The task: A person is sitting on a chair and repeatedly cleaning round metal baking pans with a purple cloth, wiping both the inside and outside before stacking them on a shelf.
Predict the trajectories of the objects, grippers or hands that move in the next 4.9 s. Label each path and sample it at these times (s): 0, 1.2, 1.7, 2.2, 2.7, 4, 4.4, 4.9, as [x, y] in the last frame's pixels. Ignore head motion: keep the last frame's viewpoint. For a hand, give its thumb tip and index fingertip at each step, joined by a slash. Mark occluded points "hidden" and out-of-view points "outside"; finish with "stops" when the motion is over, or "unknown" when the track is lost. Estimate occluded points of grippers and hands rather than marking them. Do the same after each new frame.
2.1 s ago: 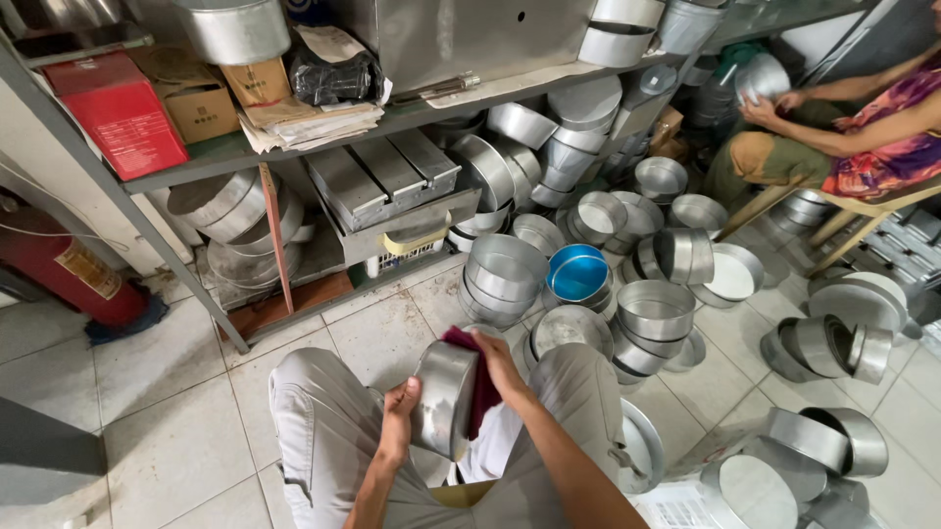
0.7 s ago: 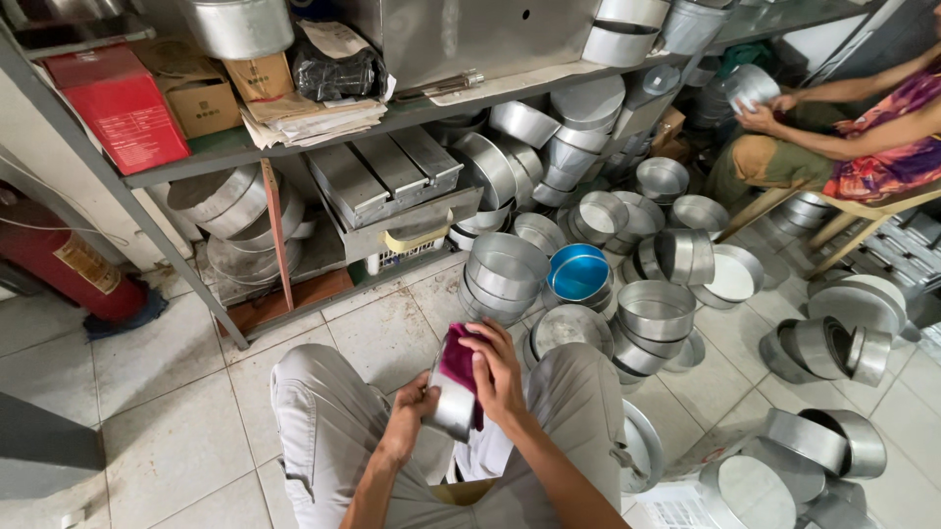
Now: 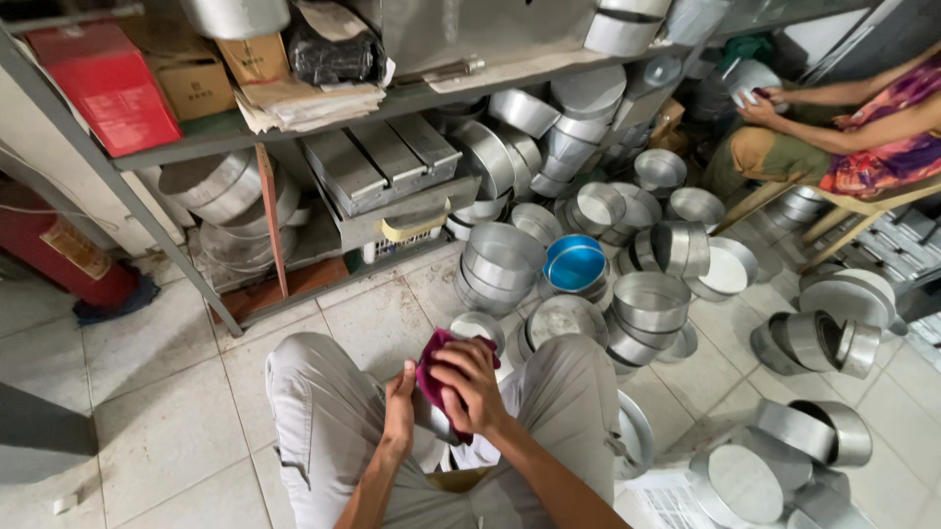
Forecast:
round metal baking pan: [435, 404] [449, 395] [450, 389] [446, 381] [433, 390] [429, 375] [429, 376] [423, 362]
purple cloth: [438, 370] [476, 383] [476, 395] [482, 392] [447, 355] [479, 363] [504, 387] [437, 381]
left hand: [411, 361]/[423, 387] [429, 368]/[425, 390] [417, 365]/[412, 390] [415, 382]/[432, 364] [430, 378]/[434, 366] [406, 375]/[400, 363] [409, 375]/[403, 362] [405, 376]/[407, 393]
right hand: [443, 386]/[430, 375] [497, 349]/[473, 342] [492, 346]/[474, 360] [495, 351]/[491, 343] [453, 382]/[437, 362] [490, 360]/[494, 345] [532, 372]/[515, 366] [449, 391]/[441, 359]

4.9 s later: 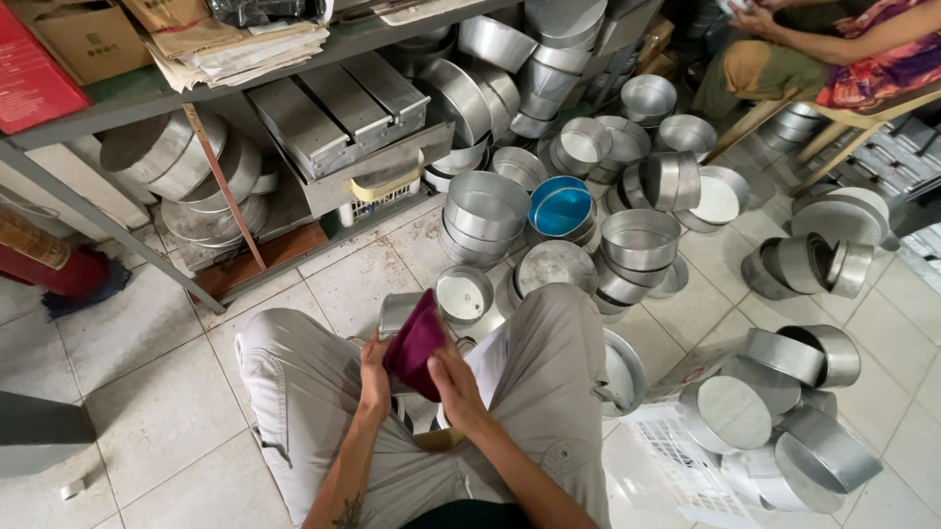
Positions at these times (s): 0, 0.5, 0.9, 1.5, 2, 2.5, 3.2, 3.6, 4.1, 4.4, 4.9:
round metal baking pan: [404, 326] [421, 349] [426, 358] [437, 351] [412, 247] [419, 227] [412, 190] [415, 181] [424, 192] [433, 207] [466, 247]
purple cloth: [418, 347] [439, 337] [436, 332] [477, 337] [452, 264] [446, 197] [427, 188] [443, 190] [464, 195] [463, 190] [481, 219]
left hand: [387, 343]/[390, 360] [431, 336]/[422, 324] [423, 347]/[435, 367] [418, 356]/[423, 323] [382, 247]/[372, 247] [409, 207]/[402, 202] [394, 184]/[418, 194] [385, 173]/[396, 180] [392, 177]/[394, 194] [417, 201]/[424, 209] [462, 222]/[456, 250]
right hand: [429, 356]/[420, 323] [450, 345]/[445, 316] [447, 339]/[443, 312] [485, 309]/[493, 305] [448, 290]/[438, 258] [444, 221]/[440, 185] [436, 220]/[417, 196] [455, 192]/[448, 173] [461, 209]/[447, 210] [464, 215]/[454, 209] [473, 197]/[467, 215]

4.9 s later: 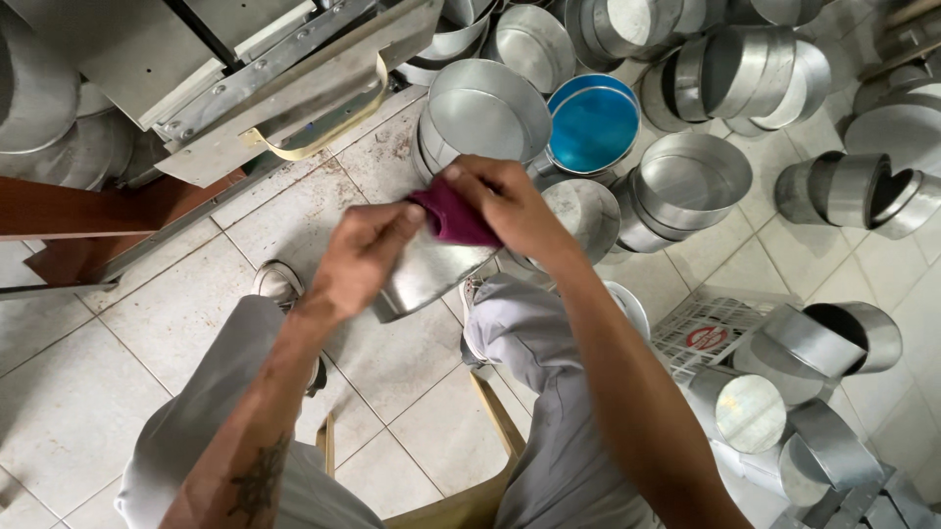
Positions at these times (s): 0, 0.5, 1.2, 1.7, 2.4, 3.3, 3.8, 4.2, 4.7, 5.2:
round metal baking pan: [431, 267] [414, 198] [411, 185] [408, 183] [410, 184] [410, 182] [407, 177] [431, 176] [437, 196] [424, 181]
purple cloth: [457, 215] [463, 217] [538, 177] [503, 164] [479, 156] [471, 159] [507, 131] [419, 190] [431, 168] [413, 238]
left hand: [424, 215]/[412, 269] [333, 149]/[358, 156] [361, 191]/[350, 132] [370, 194]/[356, 134] [370, 187]/[354, 125] [374, 185]/[354, 121] [364, 186]/[346, 119] [379, 193]/[360, 119] [399, 212]/[376, 134] [395, 217]/[366, 131]
right hand: [444, 174]/[431, 203] [463, 192]/[490, 221] [563, 142]/[534, 128] [605, 126]/[534, 108] [500, 179]/[499, 145] [491, 155]/[486, 107] [564, 183]/[568, 139] [422, 249]/[380, 225] [416, 222]/[396, 177] [422, 256]/[405, 263]

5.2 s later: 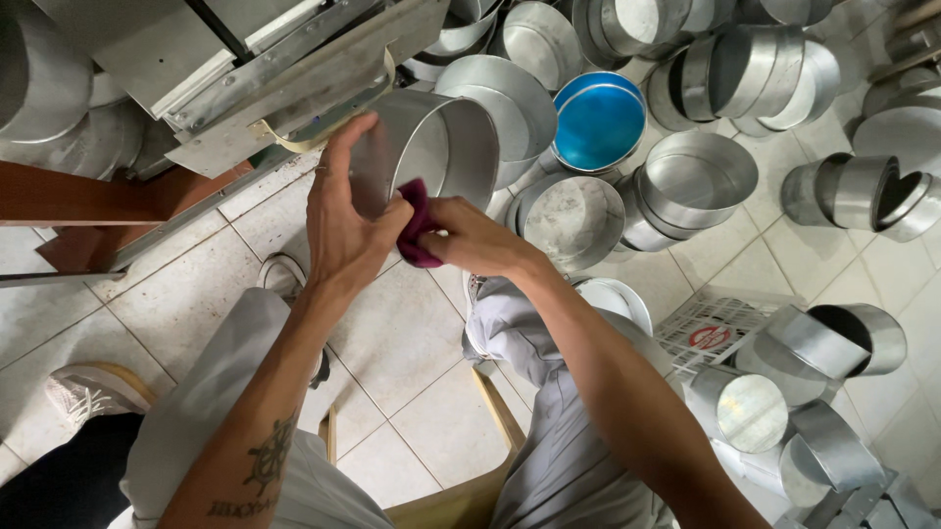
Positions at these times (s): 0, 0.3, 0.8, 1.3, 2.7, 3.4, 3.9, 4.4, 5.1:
round metal baking pan: [429, 165] [430, 152] [435, 154] [419, 154] [404, 167] [412, 171] [434, 237] [398, 214] [426, 177]
purple cloth: [416, 223] [425, 218] [424, 242] [398, 246] [415, 228] [408, 248] [496, 174] [435, 185] [499, 126]
left hand: [400, 201]/[371, 112] [402, 181]/[362, 103] [401, 181]/[363, 112] [394, 180]/[354, 113] [365, 152]/[337, 93] [361, 148]/[351, 118] [439, 223]/[409, 240] [386, 173]/[403, 174] [416, 187]/[412, 174]
right hand: [424, 242]/[407, 248] [413, 231]/[417, 234] [406, 233]/[417, 255] [405, 266]/[423, 274] [419, 270]/[415, 244] [423, 278]/[420, 284] [476, 225]/[485, 193] [435, 225]/[413, 181] [488, 140]/[499, 149]

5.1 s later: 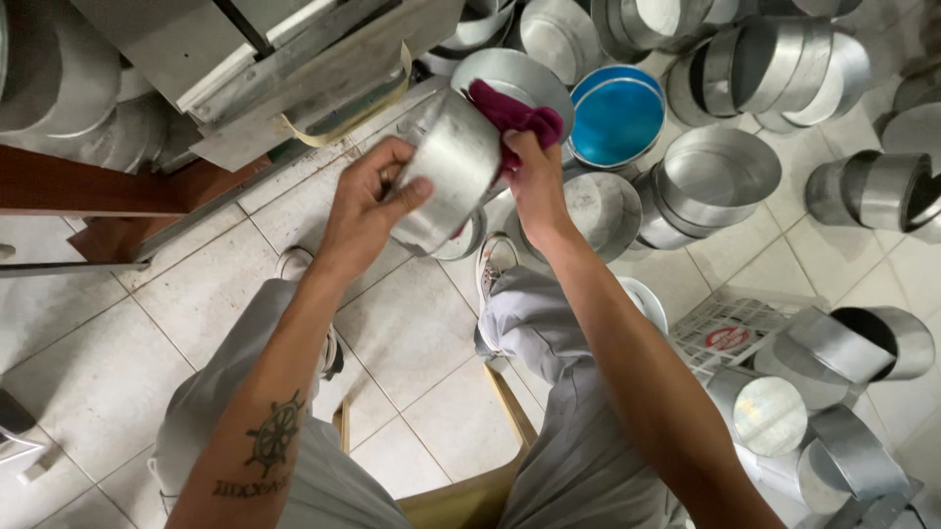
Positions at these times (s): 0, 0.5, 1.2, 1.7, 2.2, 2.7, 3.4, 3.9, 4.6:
round metal baking pan: [444, 172] [395, 167] [395, 159] [414, 186] [436, 187] [434, 172] [396, 157] [435, 209] [466, 195]
purple cloth: [518, 122] [520, 110] [531, 111] [419, 166] [463, 131] [480, 106] [570, 100] [450, 154] [531, 134]
left hand: [434, 182]/[430, 169] [387, 151]/[397, 132] [388, 166]/[390, 159] [392, 152]/[426, 139] [421, 186]/[440, 211] [413, 186]/[431, 165] [361, 136]/[382, 144] [400, 174]/[429, 188] [419, 195]/[445, 201]
right hand: [506, 136]/[516, 144] [570, 122]/[564, 109] [558, 156]/[557, 100] [438, 176]/[408, 120] [493, 117]/[483, 78] [500, 112]/[499, 80] [596, 102]/[563, 70] [479, 144]/[454, 107] [498, 119]/[487, 141]

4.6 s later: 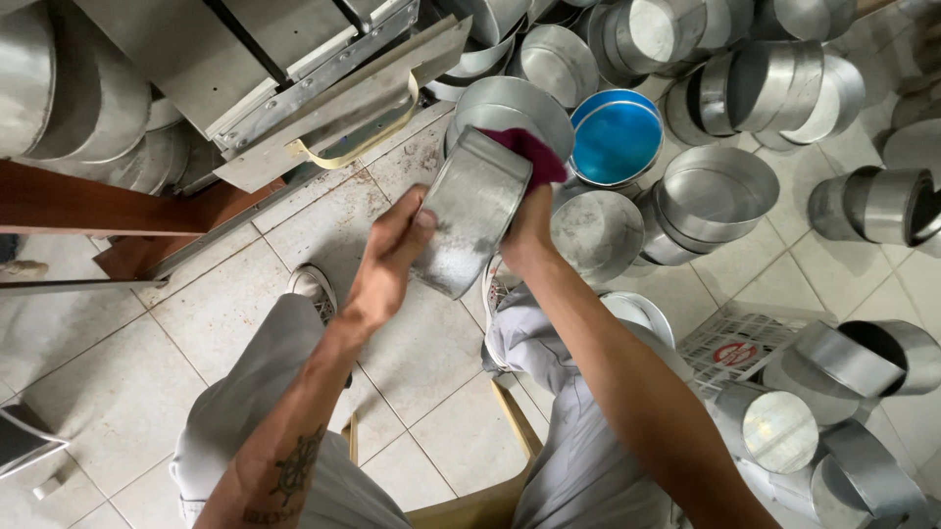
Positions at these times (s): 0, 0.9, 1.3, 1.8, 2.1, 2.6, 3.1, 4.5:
round metal baking pan: [470, 212] [460, 209] [438, 226] [426, 215] [376, 170] [426, 212] [452, 243] [440, 201]
purple cloth: [531, 154] [520, 168] [499, 164] [458, 176] [432, 187] [437, 197] [478, 165] [543, 160]
left hand: [426, 212]/[451, 218] [407, 201]/[423, 234] [396, 207]/[414, 183] [378, 195]/[403, 209] [306, 164]/[321, 163] [394, 193]/[426, 200] [416, 211]/[416, 246] [425, 178]/[398, 143]
right hand: [499, 141]/[490, 161] [514, 133]/[489, 128] [477, 157]/[473, 149] [486, 192]/[484, 121] [457, 203]/[444, 152] [466, 189]/[435, 153] [486, 159]/[467, 152] [567, 121]/[537, 134]

